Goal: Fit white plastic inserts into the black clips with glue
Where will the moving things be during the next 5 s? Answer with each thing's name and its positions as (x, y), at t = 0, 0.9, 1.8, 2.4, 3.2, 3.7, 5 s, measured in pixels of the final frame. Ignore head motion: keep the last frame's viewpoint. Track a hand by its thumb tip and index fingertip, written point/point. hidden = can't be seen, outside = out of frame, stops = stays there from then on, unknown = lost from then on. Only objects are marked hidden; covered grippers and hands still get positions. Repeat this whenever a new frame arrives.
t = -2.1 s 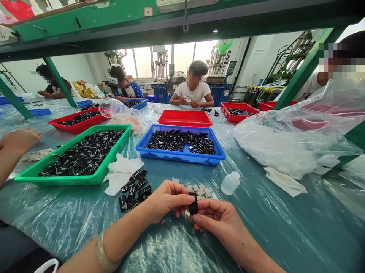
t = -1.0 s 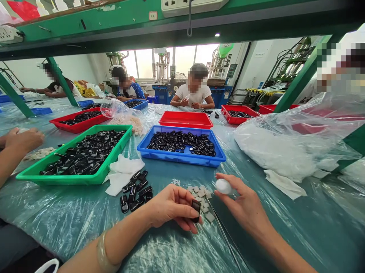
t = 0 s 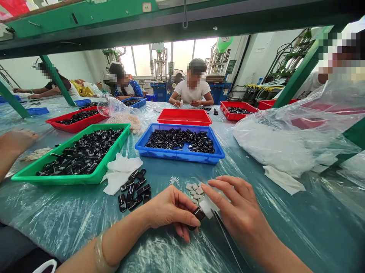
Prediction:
small translucent glue bottle: (209, 206) (210, 207) (211, 208) (212, 208) (226, 181) stops
black plastic clip: (197, 216) (198, 218) (199, 218) (200, 220) (195, 204) (185, 186) (189, 190)
left hand: (201, 224)/(200, 225) (202, 230)/(201, 227) (202, 231)/(202, 229) (203, 231)/(202, 231) (203, 217)/(200, 211) (194, 191)/(191, 189) (192, 186)/(195, 192)
right hand: (223, 192)/(203, 188) (219, 198)/(203, 192) (223, 194)/(204, 194) (222, 194)/(203, 193) (217, 184)/(218, 174) (219, 178)/(230, 164) (203, 199)/(201, 208)

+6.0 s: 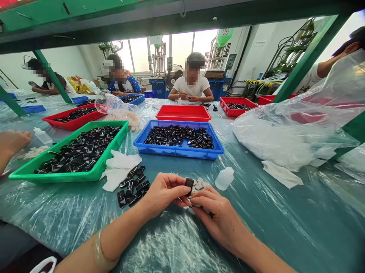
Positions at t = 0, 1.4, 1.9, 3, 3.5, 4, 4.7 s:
black plastic clip: (189, 187) (196, 198) (195, 196) (192, 194) (195, 202) stops
small white plastic insert: hidden hidden hidden (200, 195) (200, 201) stops
left hand: (194, 188)/(194, 189) (202, 202)/(199, 202) (201, 201)/(198, 203) (198, 200)/(197, 197) (198, 210)/(203, 208) (195, 212)/(201, 214) (195, 211)/(201, 213)
right hand: (195, 206)/(188, 211) (204, 197)/(196, 193) (201, 197)/(191, 192) (204, 190)/(204, 201) (200, 195)/(201, 205) (199, 198)/(199, 203) (198, 197)/(197, 198)

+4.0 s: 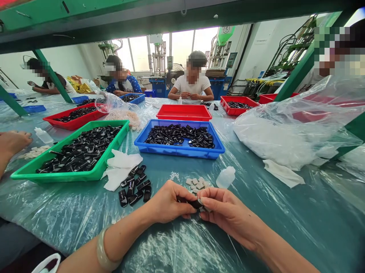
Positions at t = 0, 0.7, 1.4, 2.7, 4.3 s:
black plastic clip: (194, 203) (195, 204) (102, 148) hidden hidden
black plastic clip: hidden hidden hidden (189, 183) (192, 191)
left hand: (196, 211)/(203, 214) (196, 210)/(203, 212) (107, 153)/(106, 148) (196, 178)/(187, 178) (198, 195)/(190, 189)
right hand: (201, 197)/(200, 202) (199, 196)/(199, 197) (194, 198)/(193, 198) (197, 195)/(195, 198) unknown

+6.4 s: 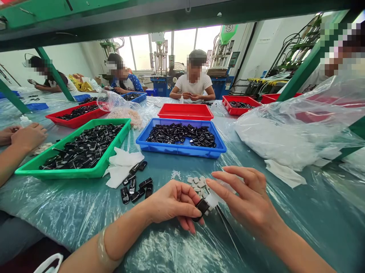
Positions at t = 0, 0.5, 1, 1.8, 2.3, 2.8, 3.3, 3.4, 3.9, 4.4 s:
small translucent glue bottle: (214, 199) (214, 198) (216, 199) (217, 199) (215, 199) (217, 199) (216, 198) (216, 199) (218, 192) (229, 174)
black plastic clip: (201, 209) (203, 211) (202, 210) (204, 210) (205, 213) (205, 211) (206, 213) (205, 212) (202, 204) (187, 175)
left hand: (205, 214)/(200, 207) (208, 216)/(202, 211) (207, 215)/(202, 209) (208, 217)/(203, 211) (209, 217)/(204, 212) (208, 216)/(204, 211) (210, 217)/(204, 212) (211, 217)/(203, 211) (208, 209)/(202, 203) (195, 182)/(189, 175)
right hand: (223, 185)/(209, 184) (224, 184)/(208, 183) (226, 185)/(208, 185) (228, 184)/(210, 185) (225, 185)/(210, 184) (227, 184)/(211, 185) (226, 184)/(210, 184) (225, 184)/(210, 184) (226, 181)/(211, 177) (219, 175)/(222, 172)

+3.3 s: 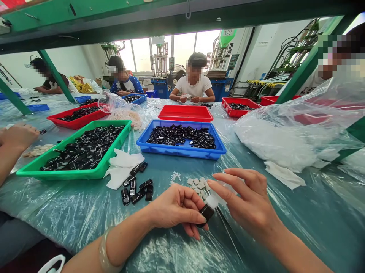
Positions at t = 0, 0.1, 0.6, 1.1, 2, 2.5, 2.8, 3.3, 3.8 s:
small translucent glue bottle: (216, 199) (216, 200) (218, 193) (229, 176) stops
black plastic clip: (206, 214) (205, 213) (202, 205) (187, 177) (179, 167) (181, 171) (184, 173) (190, 183) (197, 195)
left hand: (210, 218)/(204, 213) (211, 219)/(203, 213) (208, 210)/(202, 204) (196, 184)/(189, 177) (185, 171)/(181, 168) (184, 172)/(184, 167) (187, 176)/(186, 171) (198, 191)/(191, 183) (203, 200)/(200, 195)
right hand: (226, 186)/(210, 185) (225, 185)/(210, 185) (226, 182)/(211, 178) (219, 176)/(222, 173) (219, 175)/(226, 164) (201, 196)/(190, 194) (196, 197)/(190, 201) (209, 190)/(202, 190) (212, 196)/(206, 196)

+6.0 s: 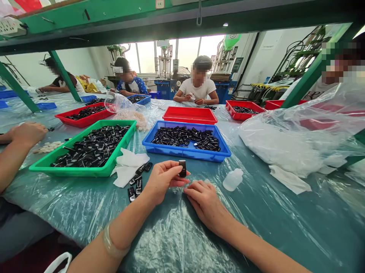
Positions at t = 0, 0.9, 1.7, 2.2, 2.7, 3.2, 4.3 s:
black plastic clip: (182, 168) (194, 179) (205, 200) (204, 202) (204, 201) (203, 199) (203, 202)
left hand: (185, 166)/(185, 168) (199, 184)/(195, 181) (209, 208)/(209, 202) (207, 206)/(210, 204) (207, 204)/(212, 201) (205, 201)/(210, 201) (204, 205)/(209, 207)
right hand: (189, 193)/(182, 196) (204, 194)/(202, 203) (215, 196)/(214, 203) (212, 199)/(211, 201) (213, 201)/(209, 196) (213, 199)/(211, 194) (211, 199)/(210, 202)

